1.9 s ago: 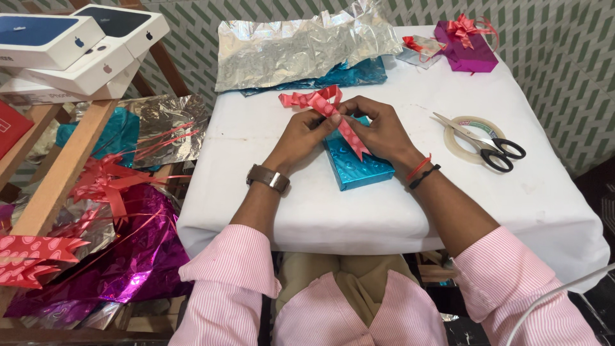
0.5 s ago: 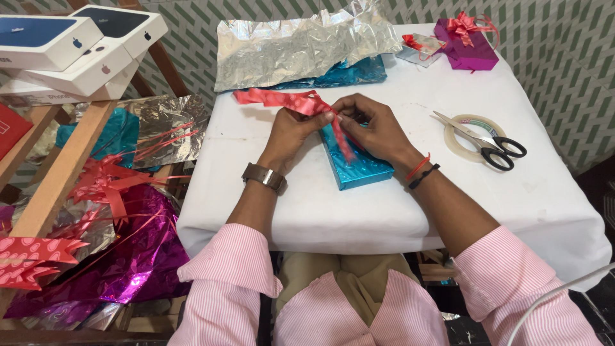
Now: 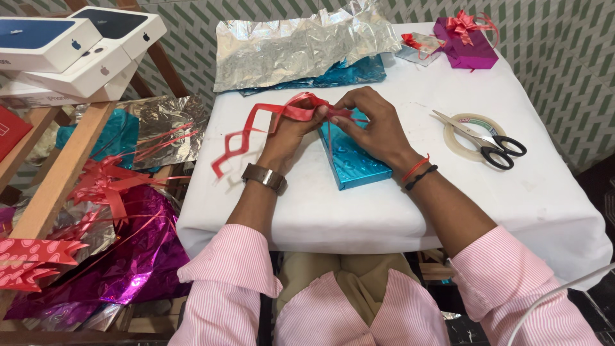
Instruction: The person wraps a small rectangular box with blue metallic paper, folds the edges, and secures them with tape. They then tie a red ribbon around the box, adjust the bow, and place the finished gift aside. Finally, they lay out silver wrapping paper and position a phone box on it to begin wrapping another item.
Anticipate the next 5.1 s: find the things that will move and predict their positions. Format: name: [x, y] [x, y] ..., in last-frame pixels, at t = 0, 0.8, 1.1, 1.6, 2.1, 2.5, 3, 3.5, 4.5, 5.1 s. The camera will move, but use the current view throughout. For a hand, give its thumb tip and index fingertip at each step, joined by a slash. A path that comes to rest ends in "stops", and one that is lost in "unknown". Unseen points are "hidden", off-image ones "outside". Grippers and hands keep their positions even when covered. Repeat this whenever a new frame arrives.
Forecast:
red ribbon pull bow: [293, 111] [328, 107] [315, 96] [304, 95] [306, 88] [313, 90] [310, 94] [325, 101] [335, 101] [337, 102]
left hand: [324, 109]/[326, 106] [322, 96]/[332, 94] [311, 95]/[313, 91] [294, 91]/[293, 88] [294, 92]/[293, 86] [309, 93]/[306, 86] [317, 97]/[310, 89] [333, 105]/[329, 90] [345, 104]/[338, 87] [347, 108]/[344, 89]
right hand: [335, 121]/[340, 109] [350, 111]/[348, 104] [346, 120]/[347, 111] [352, 111]/[355, 106] [361, 106]/[367, 104] [373, 96]/[379, 97] [375, 96]/[380, 96] [373, 96]/[378, 97] [374, 98]/[379, 100] [374, 101]/[381, 103]

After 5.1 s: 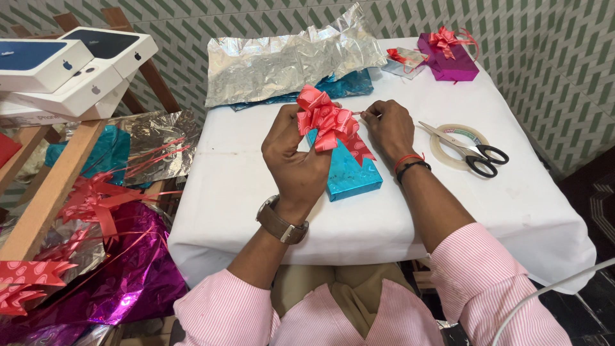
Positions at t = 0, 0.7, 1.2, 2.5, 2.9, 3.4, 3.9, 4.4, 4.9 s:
red ribbon pull bow: [326, 118] [311, 113] [310, 123] [302, 111] [294, 105] [302, 113] [323, 118] [351, 89] [328, 115]
left hand: [334, 127]/[331, 108] [313, 118]/[312, 109] [320, 128]/[316, 121] [304, 116]/[304, 109] [300, 113]/[279, 90] [302, 114]/[302, 107] [315, 120]/[323, 119] [295, 110]/[308, 107] [320, 121]/[310, 110]
right hand: [363, 115]/[370, 117] [350, 110]/[353, 90] [335, 131]/[318, 114] [338, 119]/[338, 113] [328, 129]/[330, 123] [327, 128]/[330, 105] [327, 130]/[333, 111] [356, 97]/[358, 97] [336, 122]/[332, 123]

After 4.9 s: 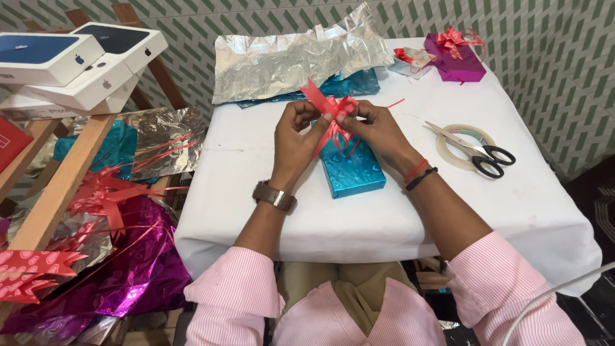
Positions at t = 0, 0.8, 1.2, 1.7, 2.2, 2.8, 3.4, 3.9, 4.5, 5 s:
red ribbon pull bow: [335, 111] [272, 99] [309, 109] [329, 116] [340, 125] [344, 126] stops
black-handled scissors: [474, 150] [474, 150] [474, 150] [474, 150] [474, 150] [474, 150] [463, 141] [465, 147] [392, 154] [389, 158]
roll of clear tape: [465, 146] [465, 146] [465, 146] [465, 146] [465, 146] [465, 146] [465, 146] [466, 140] [388, 121] [377, 127]
left hand: [328, 117]/[318, 106] [270, 106]/[259, 102] [305, 115]/[295, 107] [325, 123]/[315, 110] [310, 113]/[302, 103] [335, 137]/[340, 123] [343, 133]/[341, 122] [343, 133]/[342, 119] [346, 133]/[343, 121] [343, 132]/[341, 131]
right hand: [343, 119]/[340, 120] [320, 163]/[317, 153] [342, 110]/[341, 120] [340, 121]/[341, 106] [350, 126]/[352, 114] [353, 126]/[355, 111] [469, 148]/[473, 137] [444, 160]/[461, 156] [397, 162]/[391, 144] [390, 165]/[383, 147]

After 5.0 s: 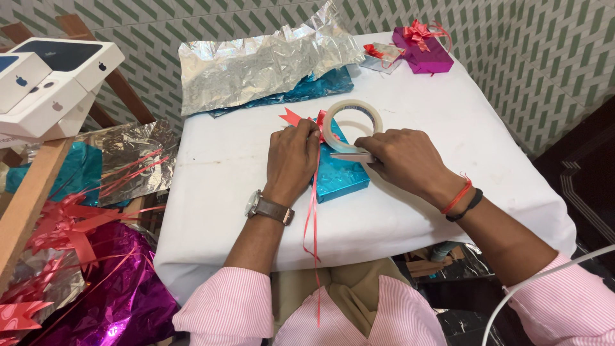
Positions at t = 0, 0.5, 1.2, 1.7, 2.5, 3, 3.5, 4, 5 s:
black-handled scissors: [367, 158] [389, 174] [426, 143] [424, 127] [359, 171] [355, 170] [390, 162] [420, 153] [465, 149]
roll of clear tape: [352, 126] [362, 153] [362, 152] [362, 152] [362, 152] [362, 152] [362, 153] [390, 138] [444, 131]
right hand: [369, 162]/[360, 144] [381, 184]/[376, 163] [427, 115]/[401, 127] [442, 132]/[418, 112] [383, 135]/[332, 134] [361, 142]/[332, 138] [362, 182]/[395, 103] [399, 171]/[428, 106] [434, 133]/[424, 107]

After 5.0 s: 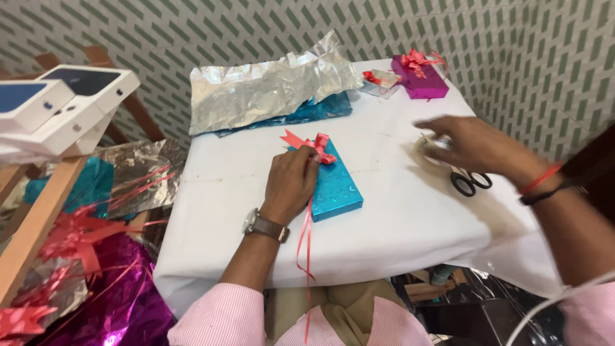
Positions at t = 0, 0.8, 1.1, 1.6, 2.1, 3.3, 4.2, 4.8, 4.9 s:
left hand: [320, 157]/[316, 159] [317, 155]/[314, 157] [317, 155]/[314, 157] [321, 155]/[315, 158] [324, 156]/[316, 159] [323, 157]/[315, 159] [334, 164]/[316, 165] [314, 158]/[314, 155] [313, 159]/[313, 152]
right hand: [431, 155]/[421, 130] [331, 154]/[327, 150] [330, 156]/[326, 152] [328, 157]/[325, 153] [331, 156]/[325, 158] [332, 160]/[324, 158] [335, 151]/[327, 160] [340, 142]/[331, 141] [337, 147]/[327, 141]

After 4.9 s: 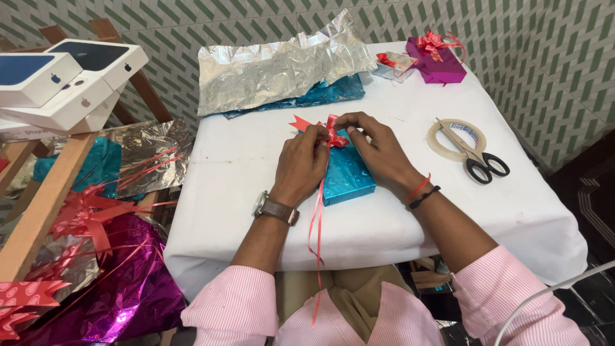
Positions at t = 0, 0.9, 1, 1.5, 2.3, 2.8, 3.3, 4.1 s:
right hand: [350, 131]/[340, 125] [347, 145]/[337, 133] [346, 145]/[337, 133] [343, 152]/[335, 139] [342, 150]/[335, 138] [339, 151]/[339, 123] [346, 140]/[342, 128] [340, 143]/[341, 123]

